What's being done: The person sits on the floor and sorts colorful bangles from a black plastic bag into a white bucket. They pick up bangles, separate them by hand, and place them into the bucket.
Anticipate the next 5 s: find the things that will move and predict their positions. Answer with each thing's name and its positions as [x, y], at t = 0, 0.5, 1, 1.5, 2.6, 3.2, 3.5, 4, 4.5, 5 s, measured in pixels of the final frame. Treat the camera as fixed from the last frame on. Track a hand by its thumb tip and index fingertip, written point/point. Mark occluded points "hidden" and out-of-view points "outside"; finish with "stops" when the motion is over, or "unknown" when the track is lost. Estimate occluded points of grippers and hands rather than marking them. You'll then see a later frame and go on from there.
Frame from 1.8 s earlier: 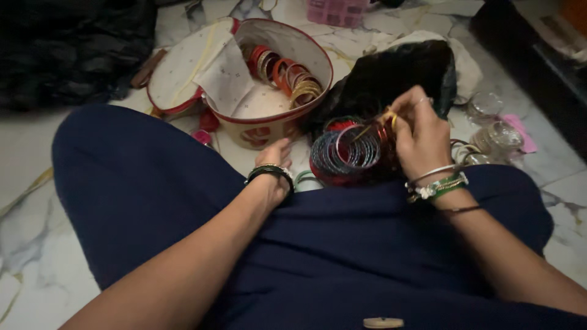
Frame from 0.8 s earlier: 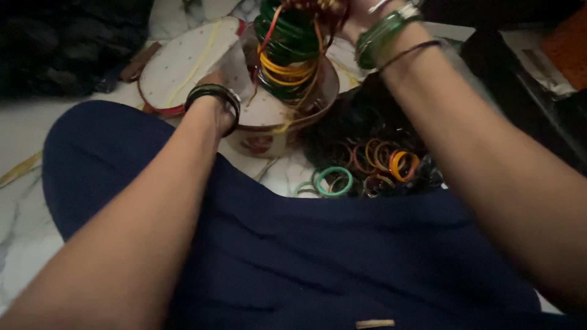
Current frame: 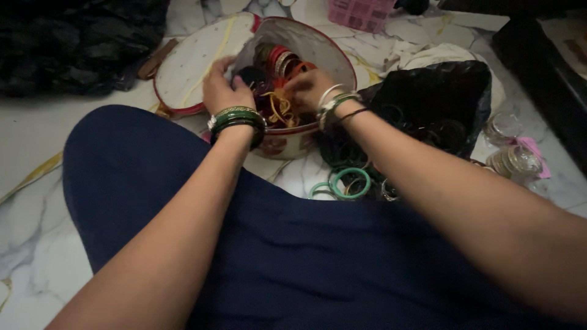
tied bundle of multicolored bangles: [268, 97] [284, 94] stops
black plastic bag: [422, 119] [422, 119] [422, 119] [422, 119] [446, 112] [427, 118] [425, 117] [449, 131] stops
thick mint green bangle: [350, 183] [350, 183] [350, 183] [350, 183] [350, 183] [350, 183] [350, 183] [350, 183] [350, 183] [326, 184]
left hand: [236, 79]/[233, 63] [248, 94]/[238, 76] [257, 96]/[257, 86] [270, 93]/[303, 82] [380, 77]/[400, 48] [373, 75]/[394, 51] [376, 78]/[395, 53] [371, 119]/[376, 113] [322, 212]/[314, 184] [316, 177]/[310, 170]
right hand: [295, 98]/[290, 89] [348, 94]/[335, 83] [359, 150]/[347, 143] [400, 165]/[394, 147] [430, 132]/[433, 109] [401, 177]/[388, 151] [414, 152]/[411, 133] [402, 162]/[392, 154] [370, 215]/[361, 208] [366, 198]/[360, 181]

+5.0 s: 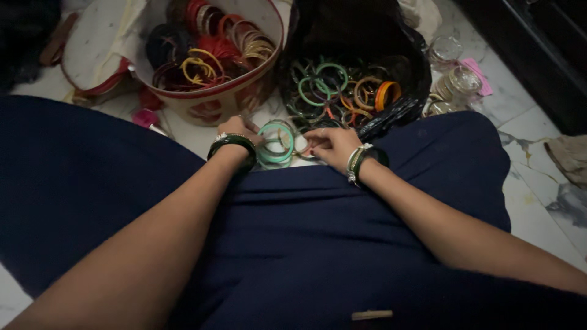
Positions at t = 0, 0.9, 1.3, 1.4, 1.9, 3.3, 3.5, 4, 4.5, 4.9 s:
thick mint green bangle: [275, 144] [261, 121] [271, 117] stops
stone-studded gold bangles: hidden [306, 154] [303, 132] [303, 129] [249, 112] [288, 125] [296, 130] [298, 151] [306, 142] [311, 125]
yellow and red bangle: [310, 147] [301, 154] [313, 131] [315, 125] [289, 165] hidden hidden [298, 150] stops
left hand: [264, 139]/[257, 134] [263, 127]/[258, 123] [283, 127]/[282, 118] [292, 131]/[291, 124] [247, 116]/[239, 109] [286, 137]/[287, 125] [286, 135]/[286, 125] [247, 153]/[243, 146] [253, 154]/[238, 148] [287, 148]/[279, 144]
right hand: [315, 149]/[307, 133] [315, 173]/[313, 161] [317, 141]/[312, 133] [314, 142]/[311, 134] [296, 183]/[295, 177] [294, 147]/[293, 135] [295, 145]/[295, 139] [294, 171]/[303, 160] [297, 159]/[305, 153] [306, 143]/[303, 137]

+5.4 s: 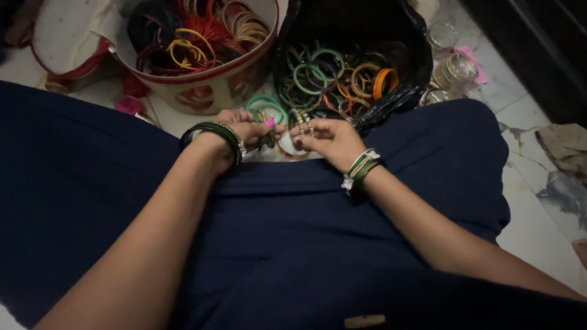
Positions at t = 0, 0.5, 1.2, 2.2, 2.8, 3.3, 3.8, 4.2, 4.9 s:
stone-studded gold bangles: [304, 123] [324, 104] [293, 145] [330, 101] [307, 118] [296, 134] [351, 109] [335, 96] [290, 110]
left hand: [267, 128]/[259, 125] [277, 125]/[264, 126] [273, 121]/[267, 115] [276, 123]/[269, 115] [265, 152]/[260, 140] [291, 121]/[285, 126] [279, 109]/[282, 111] [284, 125]/[285, 108] [290, 121]/[287, 108]
right hand: [301, 140]/[295, 132] [322, 117]/[326, 105] [301, 156]/[304, 145] [326, 110]/[328, 105] [313, 130]/[306, 128] [301, 142]/[297, 137] [346, 115]/[353, 100] [339, 110]/[342, 101] [300, 130]/[298, 117]

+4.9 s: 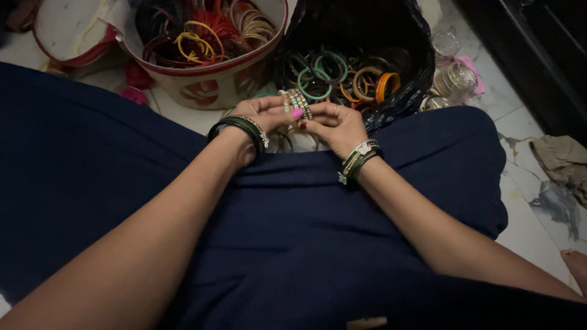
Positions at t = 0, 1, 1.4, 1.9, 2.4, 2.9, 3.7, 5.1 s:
stone-studded gold bangles: [297, 104] [249, 102] [213, 107] [233, 118] [235, 124] [263, 126] [276, 113] [265, 107]
green glass bangles with gold trim: hidden hidden [276, 143] [272, 140] [269, 131] [320, 107] [303, 109] [358, 98]
left hand: [297, 114]/[293, 101] [253, 93]/[255, 94] [224, 103]/[221, 102] [255, 125]/[236, 117] [260, 130]/[234, 123] [275, 147]/[264, 130] [302, 127]/[295, 121] [285, 105]/[288, 113]
right hand: [305, 124]/[304, 111] [304, 164]/[305, 155] [306, 160]/[311, 147] [283, 138]/[289, 137] [277, 125]/[274, 122] [316, 118]/[318, 116] [310, 135]/[310, 124] [348, 107]/[361, 104]

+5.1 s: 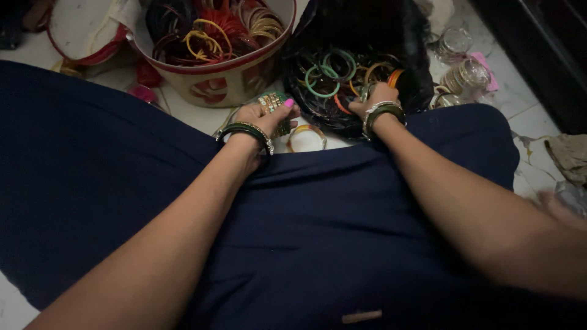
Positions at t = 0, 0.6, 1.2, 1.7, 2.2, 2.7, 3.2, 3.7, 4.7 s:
stone-studded gold bangles: [271, 104] [272, 89] [296, 104] [267, 92] [226, 123] [243, 123] [258, 113] [249, 112] [205, 111]
green glass bangles with gold trim: [365, 94] [349, 77] [335, 106] [339, 102] [338, 138] [326, 122] [341, 108] [346, 115] hidden
red-orange bangle: [348, 101] [356, 80] [299, 115] [250, 145] stops
left hand: [291, 101]/[294, 110] [297, 92]/[299, 93] [323, 116]/[318, 114] [292, 88]/[291, 92] [256, 118]/[251, 120] [268, 119]/[259, 126] [283, 110]/[285, 107] [274, 112]/[267, 107] [232, 98]/[227, 97]
right hand: [354, 103]/[368, 100] [358, 81]/[359, 96] [321, 107]/[323, 118] [331, 113]/[320, 102] [333, 156]/[340, 145] [307, 136]/[313, 135] [315, 127]/[322, 122] [345, 98]/[332, 104] [328, 107]/[335, 109]

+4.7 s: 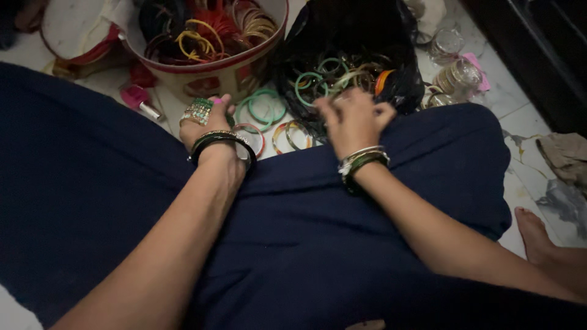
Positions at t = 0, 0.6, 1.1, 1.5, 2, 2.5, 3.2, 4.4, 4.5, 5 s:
thick mint green bangle: [266, 107] [266, 107] [266, 107] [266, 107] [266, 107] [259, 122] [252, 126] [236, 133] [236, 122] [375, 49]
stone-studded gold bangles: [195, 114] [251, 117] [256, 117] [188, 113] [168, 96] [177, 100] [177, 97] [174, 98] [169, 95] [183, 104]
green glass bangles with gold trim: hidden [291, 107] [277, 125] [203, 100] [185, 82] [195, 88] [194, 87] [191, 86] [186, 83] [200, 92]
left hand: [223, 101]/[218, 100] [269, 112]/[273, 112] [276, 114]/[273, 116] [216, 81]/[205, 86] [204, 73]/[189, 80] [211, 83]/[197, 94] [216, 85]/[201, 94] [214, 91]/[203, 103] [213, 91]/[202, 103] [212, 87]/[202, 96]
right hand: [319, 109]/[326, 111] [296, 126]/[291, 118] [289, 136]/[286, 122] [306, 108]/[304, 99] [272, 129]/[271, 120] [274, 142]/[275, 132] [268, 138]/[264, 123] [249, 151]/[245, 136] [254, 132]/[253, 121] [348, 58]/[347, 51]

